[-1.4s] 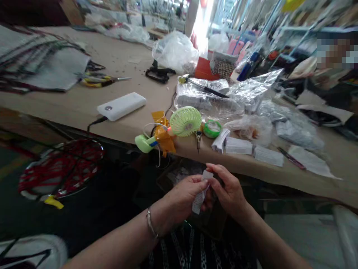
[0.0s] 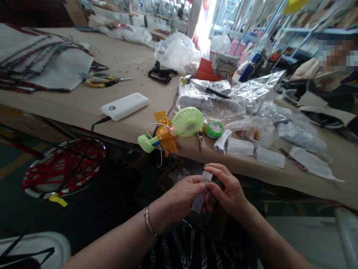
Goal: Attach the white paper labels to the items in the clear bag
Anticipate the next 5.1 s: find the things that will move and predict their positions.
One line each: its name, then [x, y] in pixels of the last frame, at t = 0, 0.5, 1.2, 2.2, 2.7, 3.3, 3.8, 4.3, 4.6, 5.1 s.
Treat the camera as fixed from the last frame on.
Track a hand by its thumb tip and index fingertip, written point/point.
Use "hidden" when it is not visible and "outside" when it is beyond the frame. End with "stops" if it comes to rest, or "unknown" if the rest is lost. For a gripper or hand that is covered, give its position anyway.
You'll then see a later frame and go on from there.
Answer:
small bunch of white paper labels: [201, 192] [195, 186] [198, 165] [198, 163] hidden hidden hidden hidden hidden hidden
white paper label: hidden hidden hidden hidden hidden [225, 150] [210, 177] [207, 182] [210, 184] [206, 183]
white paper label: hidden hidden hidden hidden hidden hidden hidden [234, 154] [221, 174] [209, 181]
left hand: [213, 184]/[211, 193] [207, 173]/[205, 185] [197, 157]/[200, 161] [198, 154]/[200, 159] [191, 167]/[193, 161] [206, 172]/[209, 176] [217, 166]/[217, 169] [215, 172]/[216, 174] [219, 172]/[222, 174] [216, 167]/[218, 173]
right hand: [209, 185]/[204, 171] [204, 170]/[205, 173] [203, 157]/[202, 160] [202, 154]/[202, 157] [228, 158]/[228, 151] [228, 159]/[227, 161] [227, 174]/[224, 165] [238, 159]/[235, 159] [227, 179]/[223, 181] [212, 189]/[208, 191]

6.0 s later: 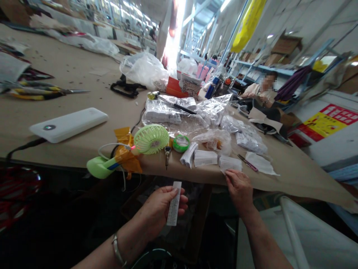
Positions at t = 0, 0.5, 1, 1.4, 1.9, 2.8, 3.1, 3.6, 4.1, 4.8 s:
white paper label: [174, 203] [173, 214] hidden hidden hidden hidden hidden hidden hidden hidden
white paper label: [225, 171] [179, 197] [171, 203] [172, 207] [173, 220] [164, 209] [164, 194] [165, 184] stops
left hand: [180, 190]/[182, 192] [185, 194]/[187, 194] [179, 191]/[179, 193] [179, 192]/[183, 194] [185, 204]/[186, 215] [172, 192]/[176, 198] [171, 189]/[171, 202] [166, 178]/[169, 181] [164, 175]/[168, 180] [163, 176]/[166, 183]
right hand: [227, 177]/[225, 173] [186, 207]/[180, 208] [175, 215]/[170, 217] [188, 201]/[186, 191] [182, 207]/[176, 201] [174, 188]/[173, 188] [169, 186]/[168, 190] [168, 176]/[169, 179] [168, 173]/[168, 176] [168, 176]/[168, 178]

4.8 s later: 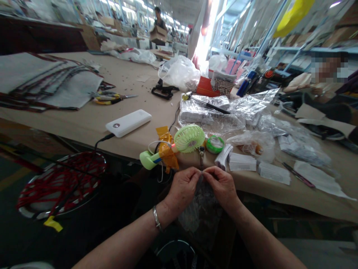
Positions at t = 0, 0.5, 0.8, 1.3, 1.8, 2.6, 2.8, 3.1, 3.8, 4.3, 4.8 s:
white paper label: hidden hidden hidden [227, 161] [226, 175] [220, 194] [218, 197] [214, 207] hidden hidden hidden
white paper label: hidden hidden hidden hidden hidden hidden [239, 171] [220, 198] [206, 204] [210, 203] [210, 219]
white paper label: hidden hidden hidden hidden hidden hidden hidden hidden hidden [271, 177] [213, 196]
left hand: [200, 174]/[202, 181] [192, 186]/[195, 182] [193, 193]/[197, 193] [202, 198]/[205, 200] [226, 179]/[230, 185] [227, 187]/[226, 188] [224, 187]/[224, 190] [229, 192]/[228, 193] [212, 193]/[211, 196] [215, 193]/[214, 196] [224, 198]/[223, 198]
right hand: [204, 174]/[203, 176] [217, 150]/[214, 144] [228, 149]/[226, 149] [227, 173]/[225, 169] [231, 189]/[227, 188] [239, 176]/[236, 169] [245, 177]/[241, 176] [227, 209]/[221, 211] [261, 189]/[268, 174] [275, 184]/[272, 185] [220, 212]/[216, 213]

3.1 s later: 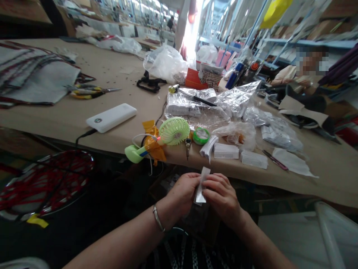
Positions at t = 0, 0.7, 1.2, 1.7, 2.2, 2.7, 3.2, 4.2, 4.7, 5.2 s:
white paper label: [202, 185] [191, 191] [194, 190] [192, 204] hidden hidden hidden hidden hidden hidden
white paper label: hidden hidden [250, 164] [196, 183] [192, 189] [189, 191] [190, 194] [188, 201] [190, 209] [186, 200]
left hand: [210, 179]/[210, 180] [196, 182]/[195, 184] [199, 181]/[198, 184] [206, 185]/[205, 184] [198, 180]/[197, 183] [197, 182]/[197, 185] [199, 184]/[200, 190] [198, 191]/[198, 199] [202, 203]/[201, 206] [198, 194]/[197, 199]
right hand: [208, 194]/[203, 196] [241, 175]/[247, 162] [252, 170]/[251, 171] [201, 197]/[198, 198] [197, 200]/[193, 202] [195, 203]/[190, 206] [193, 178]/[196, 181] [196, 186]/[193, 181] [198, 200]/[188, 194] [193, 193]/[189, 177]

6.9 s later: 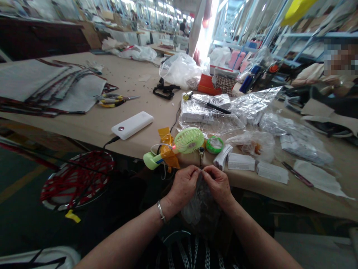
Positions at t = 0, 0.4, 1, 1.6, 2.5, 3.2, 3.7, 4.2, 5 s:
white paper label: hidden hidden hidden [216, 184] [214, 194] [214, 201] [212, 198] [212, 198] hidden
white paper label: hidden hidden hidden hidden [236, 178] [217, 195] [215, 198] [215, 198] [208, 208]
white paper label: hidden hidden hidden hidden hidden hidden hidden [272, 181] [210, 195]
left hand: [199, 171]/[202, 177] [199, 170]/[202, 176] [195, 181]/[198, 180] [220, 179]/[221, 183] [220, 184]/[224, 187] [227, 192]/[228, 192] [221, 188]/[223, 193] [219, 188]/[223, 192] [218, 188]/[218, 190]
right hand: [204, 173]/[202, 175] [204, 171]/[203, 173] [225, 177]/[226, 169] [221, 201]/[217, 203] [239, 185]/[234, 184] [217, 205]/[213, 208] [260, 184]/[266, 172] [268, 187]/[265, 182] [211, 207]/[207, 207]

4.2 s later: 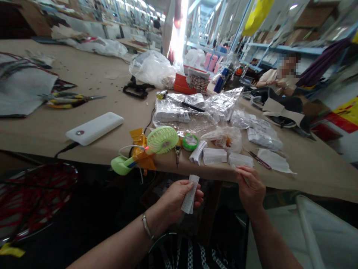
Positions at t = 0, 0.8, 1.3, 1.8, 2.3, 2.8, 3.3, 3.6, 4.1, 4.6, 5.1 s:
white paper label: [191, 194] [184, 205] hidden hidden hidden hidden hidden hidden hidden hidden hidden
white paper label: [238, 170] [185, 192] [189, 201] [188, 203] [184, 200] [178, 200] [175, 183] [175, 181] [176, 178] [176, 180] hidden
left hand: [195, 184]/[198, 188] [192, 184]/[192, 186] [195, 188]/[198, 194] [197, 191]/[198, 199] [191, 188]/[193, 195] [184, 185]/[187, 194] [174, 177]/[178, 180] [174, 173]/[177, 178] [174, 171]/[178, 176] [174, 172]/[177, 179] [176, 184]/[179, 181]
right hand: [235, 175]/[233, 172] [187, 203]/[182, 205] [198, 190]/[195, 177] [192, 192]/[186, 186] [192, 190]/[188, 178] [184, 181]/[185, 184] [177, 175]/[179, 179] [178, 174]/[179, 177] [178, 171]/[178, 174] [178, 173]/[178, 176] [199, 168]/[198, 160]

